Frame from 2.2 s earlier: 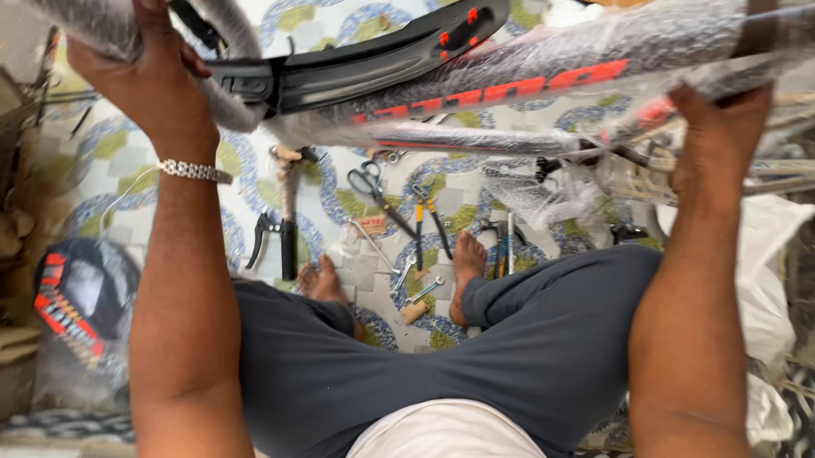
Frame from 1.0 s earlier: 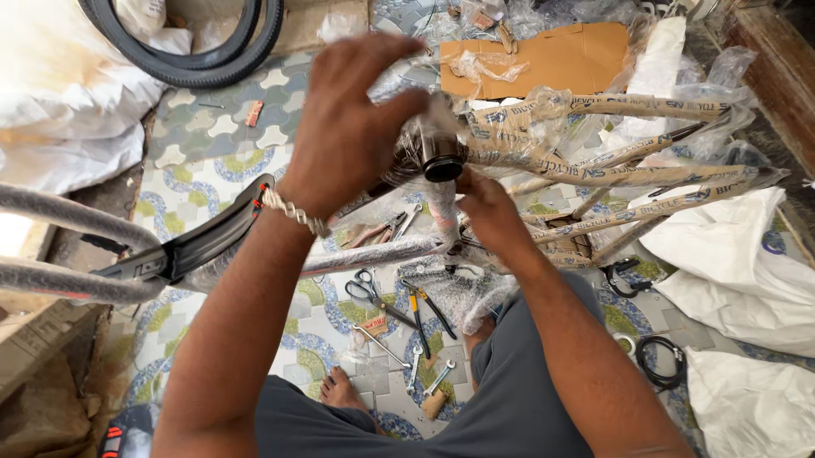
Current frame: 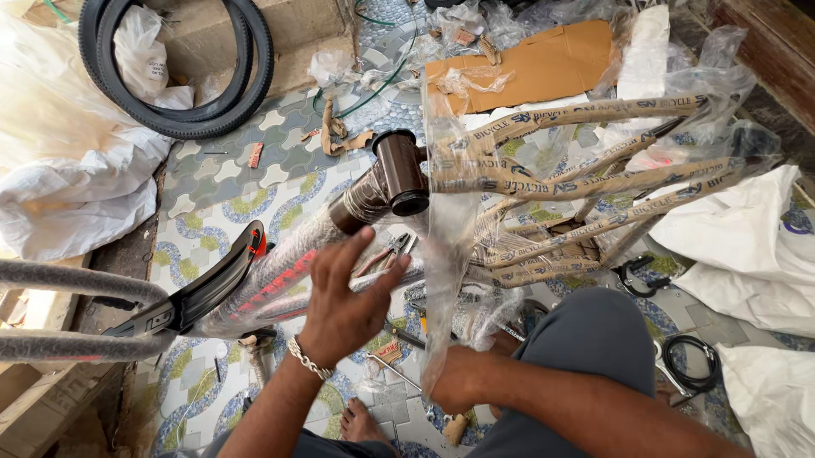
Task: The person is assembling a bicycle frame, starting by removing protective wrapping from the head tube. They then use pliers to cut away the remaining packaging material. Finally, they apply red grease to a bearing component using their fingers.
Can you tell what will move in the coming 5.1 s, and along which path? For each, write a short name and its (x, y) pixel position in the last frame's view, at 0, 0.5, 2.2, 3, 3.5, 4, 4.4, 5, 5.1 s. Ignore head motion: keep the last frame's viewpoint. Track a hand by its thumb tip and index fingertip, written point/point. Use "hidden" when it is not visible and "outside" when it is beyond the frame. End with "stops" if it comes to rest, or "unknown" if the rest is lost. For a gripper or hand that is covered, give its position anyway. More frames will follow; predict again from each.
wrapped bicycle frame: (376, 204) (376, 204) (376, 204) (417, 233) (425, 231) (393, 218) (409, 226) (404, 200) (406, 197)
clear plastic wrap strip: (444, 274) (362, 357) hidden hidden hidden hidden hidden hidden hidden
left hand: (382, 275)/(408, 262) (384, 370)/(382, 342) (385, 197)/(367, 168) (337, 271)/(329, 254) (326, 261)/(323, 253) (386, 244)/(340, 211) (410, 208)/(394, 163) (415, 226)/(405, 197) (414, 227)/(405, 199)
right hand: (452, 393)/(448, 389) (388, 366)/(387, 353) (410, 421)/(400, 387) (617, 376)/(615, 367) (558, 421)/(564, 386) (579, 435)/(580, 407) (506, 280)/(527, 250) (434, 207)/(463, 191) (437, 206)/(464, 190)

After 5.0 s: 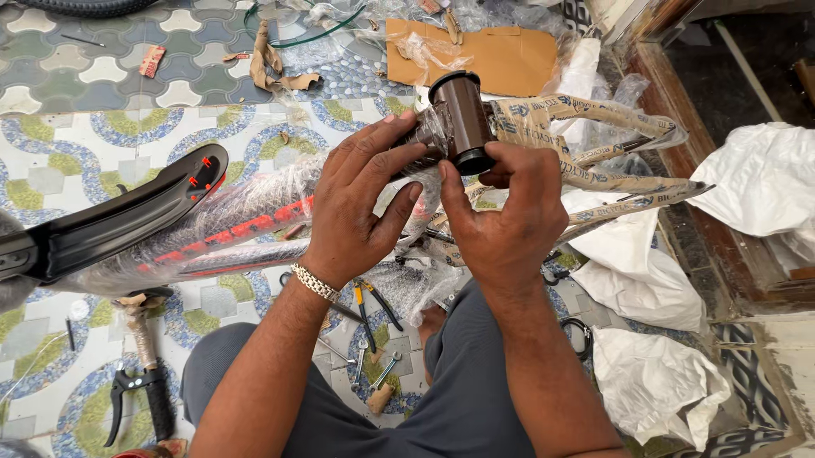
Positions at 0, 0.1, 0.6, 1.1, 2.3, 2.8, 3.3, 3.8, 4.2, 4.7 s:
wrapped bicycle frame: (420, 150) (423, 147) (426, 139) (430, 138) (438, 138) (442, 139) (433, 139) (382, 153) (372, 156) (374, 160)
small black threaded cup: (474, 163) (475, 162) (480, 158) (489, 158) (497, 159) (501, 160) (487, 161) (439, 172) (446, 179) (441, 181)
black flanged ring cup: (453, 80) (453, 80) (453, 80) (453, 80) (453, 80) (453, 80) (453, 80) (431, 80) (419, 76) (435, 83)
left hand: (420, 185)/(419, 147) (418, 186)/(418, 149) (418, 191)/(417, 154) (417, 192)/(418, 156) (416, 192)/(417, 157) (416, 191)/(419, 156) (411, 189)/(411, 156) (423, 66)/(459, 42) (422, 31)/(450, 66) (409, 53)/(448, 38)
right hand: (444, 166)/(492, 153) (447, 166)/(492, 152) (443, 175)/(514, 151) (457, 173)/(515, 149) (463, 165)/(518, 151) (463, 166)/(527, 147) (457, 174)/(507, 150) (417, 188)/(441, 170) (403, 192)/(425, 172) (397, 194)/(435, 170)

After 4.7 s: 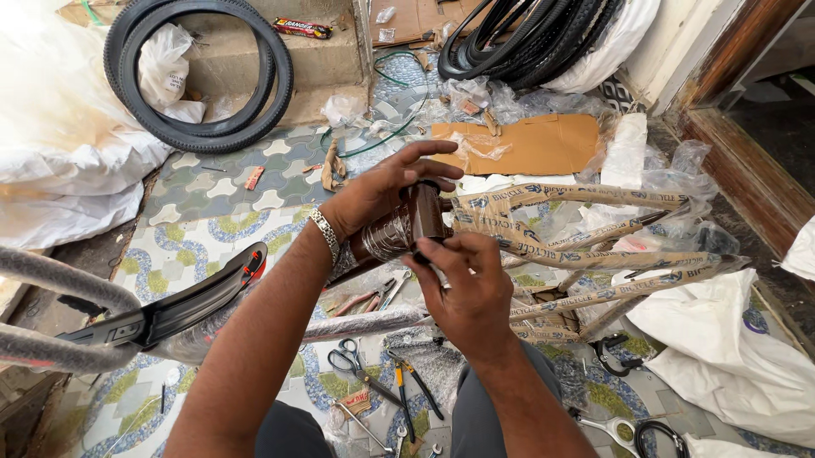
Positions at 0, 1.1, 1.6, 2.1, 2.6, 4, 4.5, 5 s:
wrapped bicycle frame: (388, 239) (382, 238) (392, 242) (388, 243) (393, 246) hidden hidden (422, 263)
small black threaded cup: (428, 251) (438, 246) (442, 256) (442, 261) (444, 265) (430, 453) (429, 453) (358, 406)
black flanged ring cup: (424, 186) (419, 184) (428, 189) (424, 189) (432, 192) hidden hidden (437, 202)
left hand: (411, 169)/(446, 157) (401, 168)/(442, 158) (408, 175)/(454, 156) (416, 156)/(447, 192) (412, 185)/(449, 175) unknown
right hand: (410, 265)/(431, 245) (402, 269)/(414, 247) (403, 265)/(444, 245) (398, 276)/(451, 251) (401, 281)/(439, 252) outside outside/(442, 437) (405, 447)/(401, 410)

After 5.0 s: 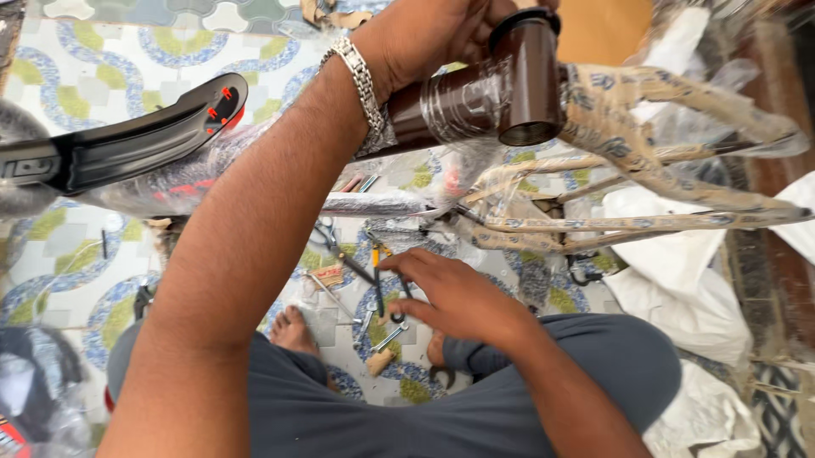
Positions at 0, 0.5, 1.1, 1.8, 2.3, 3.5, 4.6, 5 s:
wrapped bicycle frame: (458, 114) (457, 104) (487, 79) (464, 68) (446, 86) (447, 108) (431, 97) (423, 106)
black flanged ring cup: (525, 19) hidden hidden (355, 280) (348, 308) stops
left hand: outside/(508, 36) outside/(538, 51) (314, 176)/(326, 133) (359, 288)/(361, 280) outside (536, 6)/(534, 35) (545, 3)/(508, 68) (532, 15)/(502, 68)
right hand: (408, 312)/(402, 276) outside (644, 13)/(610, 22) outside outside outside stops

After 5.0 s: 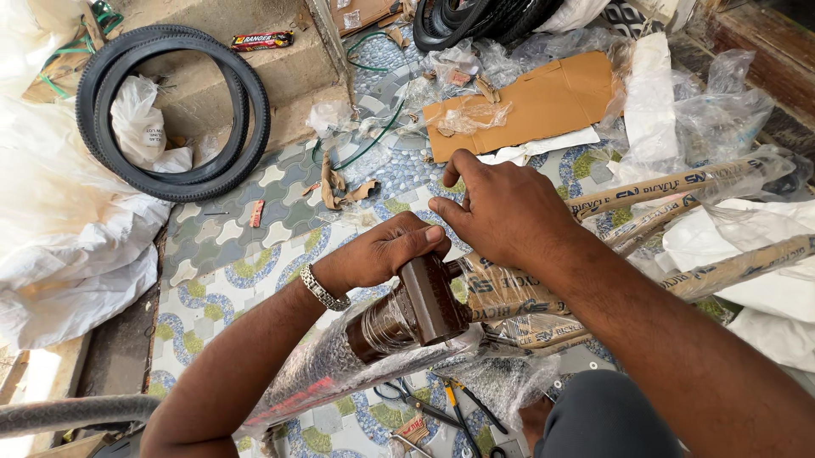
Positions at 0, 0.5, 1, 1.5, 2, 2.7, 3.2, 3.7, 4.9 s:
left hand: (434, 231)/(441, 256) (435, 232)/(428, 268) (408, 232)/(414, 241) (423, 224)/(424, 254) (428, 233)/(414, 270) (426, 238)/(424, 279) (435, 239)/(430, 275) (440, 239)/(433, 270) (433, 241)/(434, 254)
right hand: (436, 206)/(459, 184) (437, 206)/(460, 181) (434, 200)/(456, 174) (438, 203)/(460, 177) (438, 213)/(459, 186) (442, 216)/(460, 189) (443, 220)/(462, 193) stops

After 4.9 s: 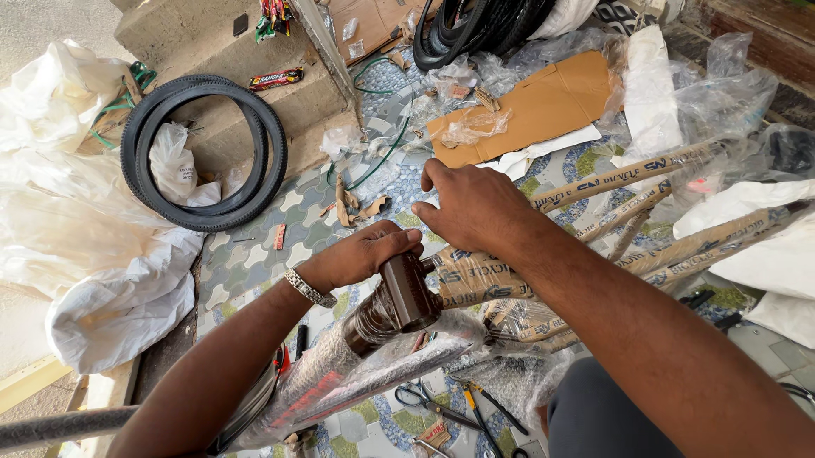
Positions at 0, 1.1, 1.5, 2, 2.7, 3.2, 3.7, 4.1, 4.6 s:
wrapped bicycle frame: (379, 318) (338, 333) (362, 332) (502, 310) (531, 329) (368, 336) (371, 301) (366, 324) (347, 314)
left hand: (407, 233)/(413, 245) (352, 265)/(369, 260) (386, 272)/(393, 276) (504, 347)/(506, 339) outside (514, 372)/(520, 343) (395, 231)/(404, 224) (383, 236)/(394, 249) (347, 228)/(369, 244)
right hand: (418, 209)/(436, 184) (384, 209)/(399, 174) (377, 210)/(372, 164) outside outside outside/(610, 450) (509, 422)/(512, 409) (480, 388)/(479, 376) (483, 367)/(477, 355)

